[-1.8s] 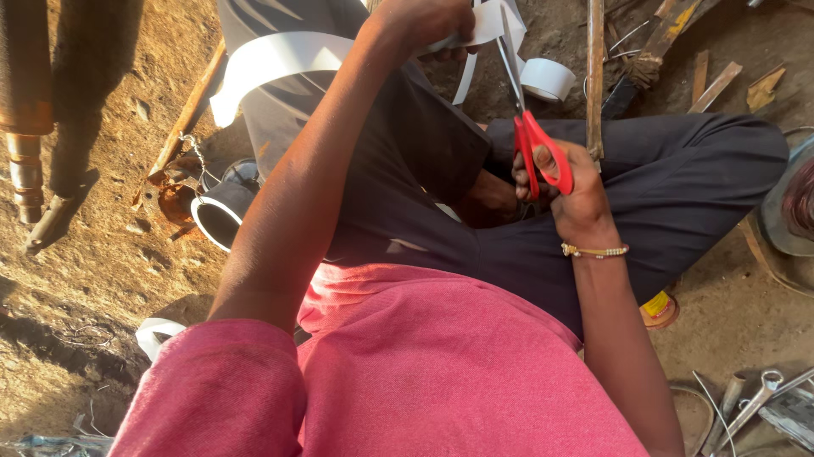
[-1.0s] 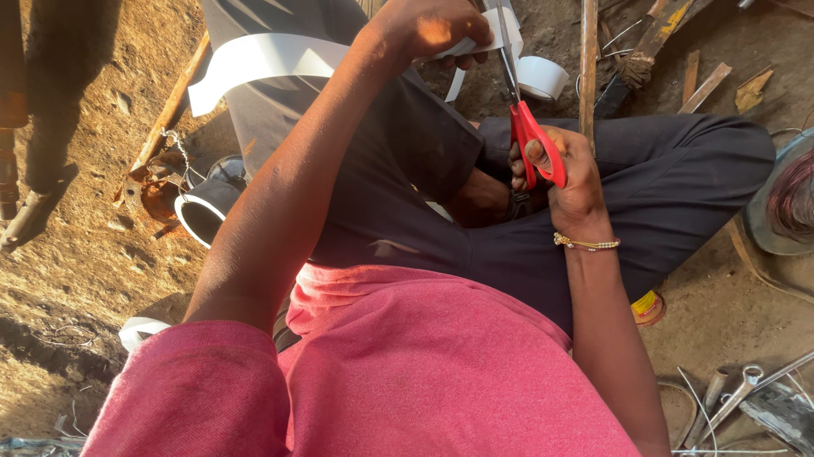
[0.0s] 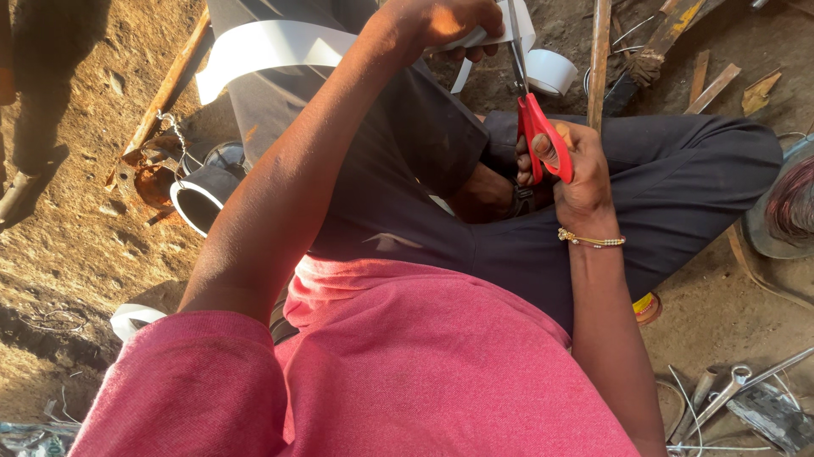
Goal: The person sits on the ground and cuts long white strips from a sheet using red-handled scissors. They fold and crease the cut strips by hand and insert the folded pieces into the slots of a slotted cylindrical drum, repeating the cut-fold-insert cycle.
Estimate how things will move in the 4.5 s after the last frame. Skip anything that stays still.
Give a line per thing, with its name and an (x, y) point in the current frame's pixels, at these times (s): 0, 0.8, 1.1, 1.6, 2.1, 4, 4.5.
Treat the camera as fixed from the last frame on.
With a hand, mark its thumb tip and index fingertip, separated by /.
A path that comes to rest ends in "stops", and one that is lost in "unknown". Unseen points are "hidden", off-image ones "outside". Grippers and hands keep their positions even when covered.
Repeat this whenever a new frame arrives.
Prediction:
red-handled scissors: (528, 104) (528, 102) (528, 102) (529, 102) (528, 103) (639, 77) (639, 77)
long white strip: (312, 43) (312, 44) (314, 44) (314, 43) (313, 44) outside outside
coiled roll of white strip: (549, 71) (549, 71) (549, 71) (549, 71) (549, 71) (506, 52) (503, 31)
left hand: (498, 24)/(490, 42) (497, 23)/(490, 46) (499, 26)/(493, 42) (498, 23)/(490, 41) (499, 21)/(485, 45) outside outside
right hand: (536, 134)/(522, 141) (536, 134)/(523, 140) (536, 135)/(524, 141) (534, 134)/(525, 141) (530, 135)/(526, 145) (495, 56)/(514, 17) (492, 55)/(510, 28)

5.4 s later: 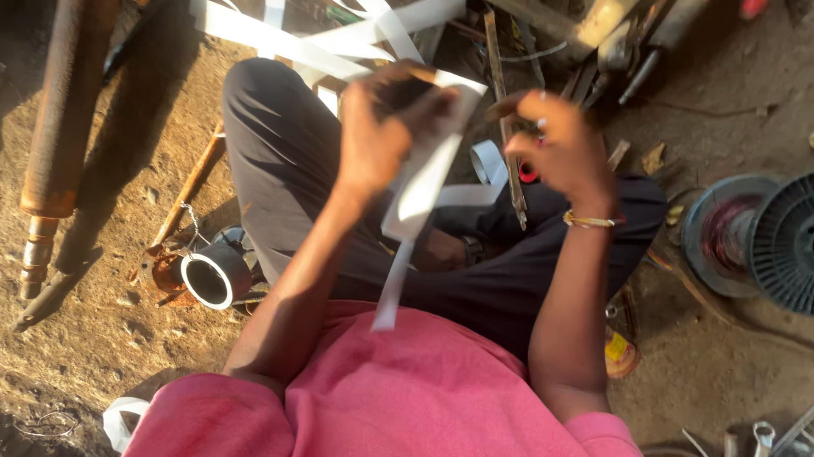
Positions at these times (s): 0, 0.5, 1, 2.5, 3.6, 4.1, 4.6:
long white strip: (430, 165) (368, 94) (426, 110) (572, 102) (554, 129) (540, 137) (315, 50)
coiled roll of white strip: (487, 163) (482, 153) (459, 164) hidden hidden hidden hidden
left hand: (445, 93)/(447, 88) (363, 60)/(363, 61) (362, 63)/(362, 61) (590, 76)/(578, 47) (562, 111)/(552, 76) (560, 96)/(546, 66) outside
right hand: (502, 150)/(503, 126) (408, 245)/(393, 225) (483, 155)/(479, 119) (612, 94)/(628, 88) (584, 109)/(606, 99) (572, 112)/(588, 104) (427, 137)/(419, 124)

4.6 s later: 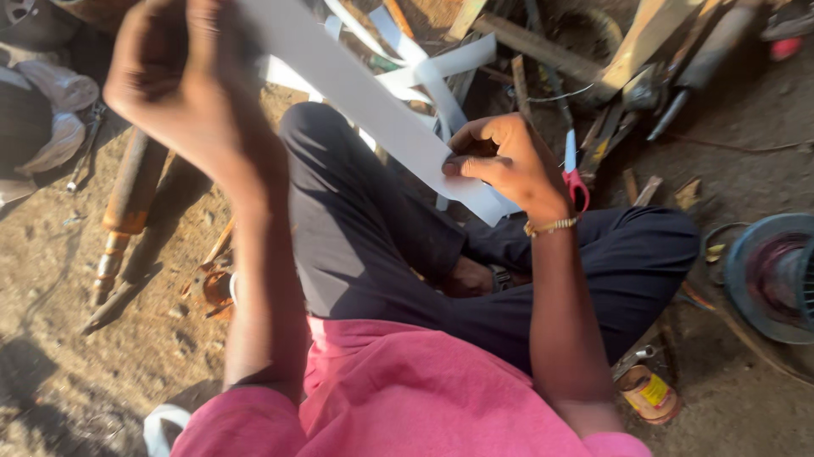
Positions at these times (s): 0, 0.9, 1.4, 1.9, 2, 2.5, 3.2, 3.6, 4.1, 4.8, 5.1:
red-handled scissors: (574, 178) (574, 178) (574, 178) (574, 178) (574, 178) (574, 178) (565, 173) (561, 171) (511, 197) (481, 203) (484, 197)
long white strip: (362, 95) (232, 137) (252, 144) (267, 142) (269, 141) (342, 164) (336, 199) (334, 200) (334, 177) (336, 179) (334, 184)
left hand: outside (93, 97)/(105, 101) (85, 103)/(91, 104) (88, 105)/(100, 107) (91, 103)/(105, 107) (419, 169)/(421, 164) (450, 193)/(445, 190) (448, 175)/(447, 190) (445, 166)/(444, 177) (448, 155)/(452, 158) (458, 150)/(457, 162)
right hand: (457, 169)/(450, 158) (369, 192)/(374, 179) (405, 195)/(408, 187) (430, 189)/(433, 180) (433, 188)/(437, 181) (455, 178)/(458, 165) (536, 142)/(547, 138) (570, 171)/(578, 179) (512, 221)/(506, 224) (501, 222)/(487, 237) (498, 217)/(490, 231)

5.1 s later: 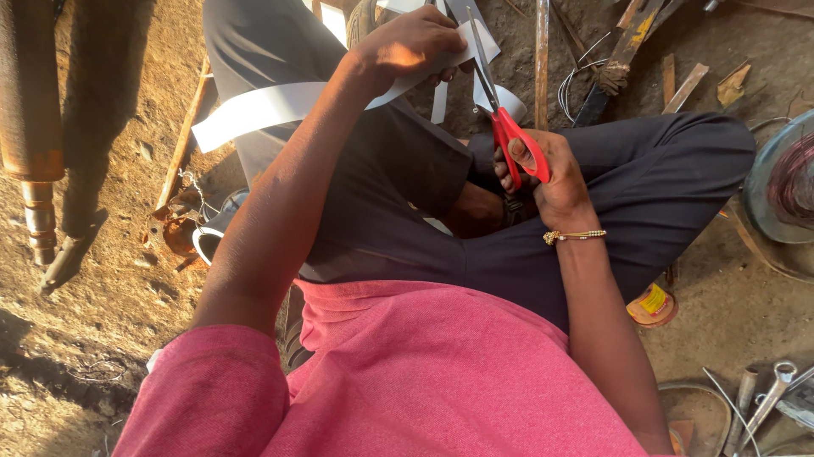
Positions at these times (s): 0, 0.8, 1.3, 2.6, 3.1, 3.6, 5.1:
red-handled scissors: (501, 117) (502, 112) (500, 113) (500, 115) (602, 68) (606, 93) (606, 93)
long white strip: (299, 102) (299, 110) (297, 111) (289, 106) (282, 86) (274, 63) (585, 39)
right hand: (515, 139)/(501, 153) (509, 139)/(504, 148) (509, 138)/(505, 148) (507, 143)/(508, 147) (597, 80)/(627, 80) (456, 58)/(464, 29) (601, 37)/(608, 30)

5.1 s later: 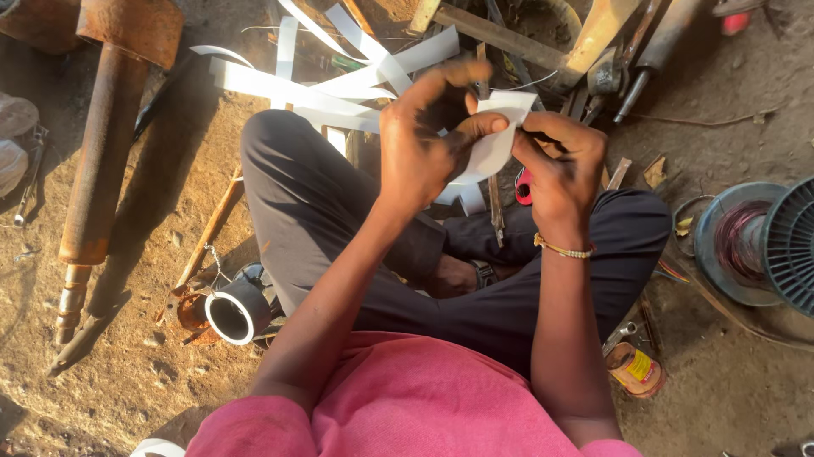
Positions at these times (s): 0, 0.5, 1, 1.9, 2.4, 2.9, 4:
long white strip: (496, 133) (527, 158) (538, 178) (520, 177) (431, 104) (375, 102) (349, 163)
left hand: (501, 124)/(484, 75) (543, 145)/(519, 117) (545, 168)/(531, 143) (535, 156)/(521, 139) (355, 46)/(346, 61) (222, 22)/(177, 47) (432, 174)/(441, 154)
right hand: (510, 133)/(515, 129) (569, 175)/(563, 152) (553, 170)/(574, 169) (538, 154)/(558, 161) (454, 183)/(463, 165) (438, 184)/(434, 178) (447, 182)/(447, 169)

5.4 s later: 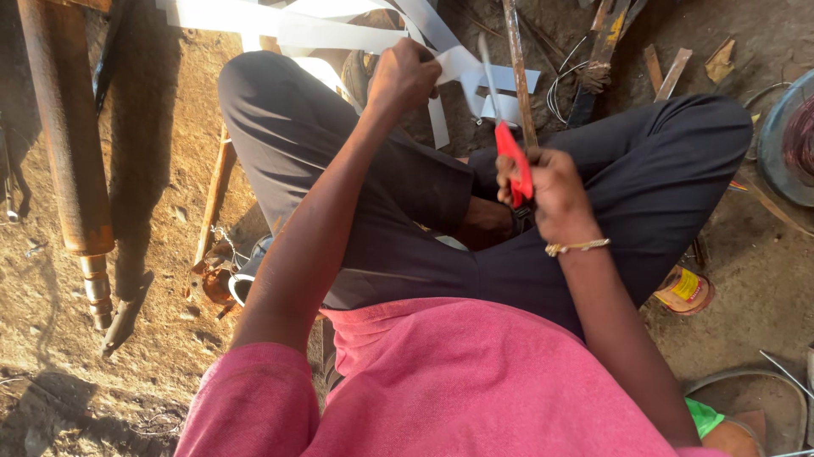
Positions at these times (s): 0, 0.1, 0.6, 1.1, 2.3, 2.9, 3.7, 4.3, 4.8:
red-handled scissors: (502, 129) (497, 144) (491, 129) (494, 126) (492, 126) (491, 126) (491, 128) (565, 73) (568, 72)
long white strip: (448, 63) (443, 60) (441, 72) (442, 73) (403, 122) (403, 123) (402, 122) (442, 49) (467, 62)
left hand: (431, 64)/(436, 70) (428, 58)/(432, 65) (436, 68)/(438, 83) (447, 68)/(444, 90) (452, 68)/(451, 87) (452, 66)/(448, 85) (451, 70)/(452, 85) (443, 43)/(437, 35) (465, 58)/(456, 50)
right hand: (504, 164)/(503, 168) (497, 169)/(498, 182) (511, 138)/(494, 156) (507, 139)/(496, 159) (501, 141)/(498, 159) (499, 144)/(501, 161) (495, 151)/(501, 157) (568, 96)/(579, 96) (502, 93)/(500, 84)

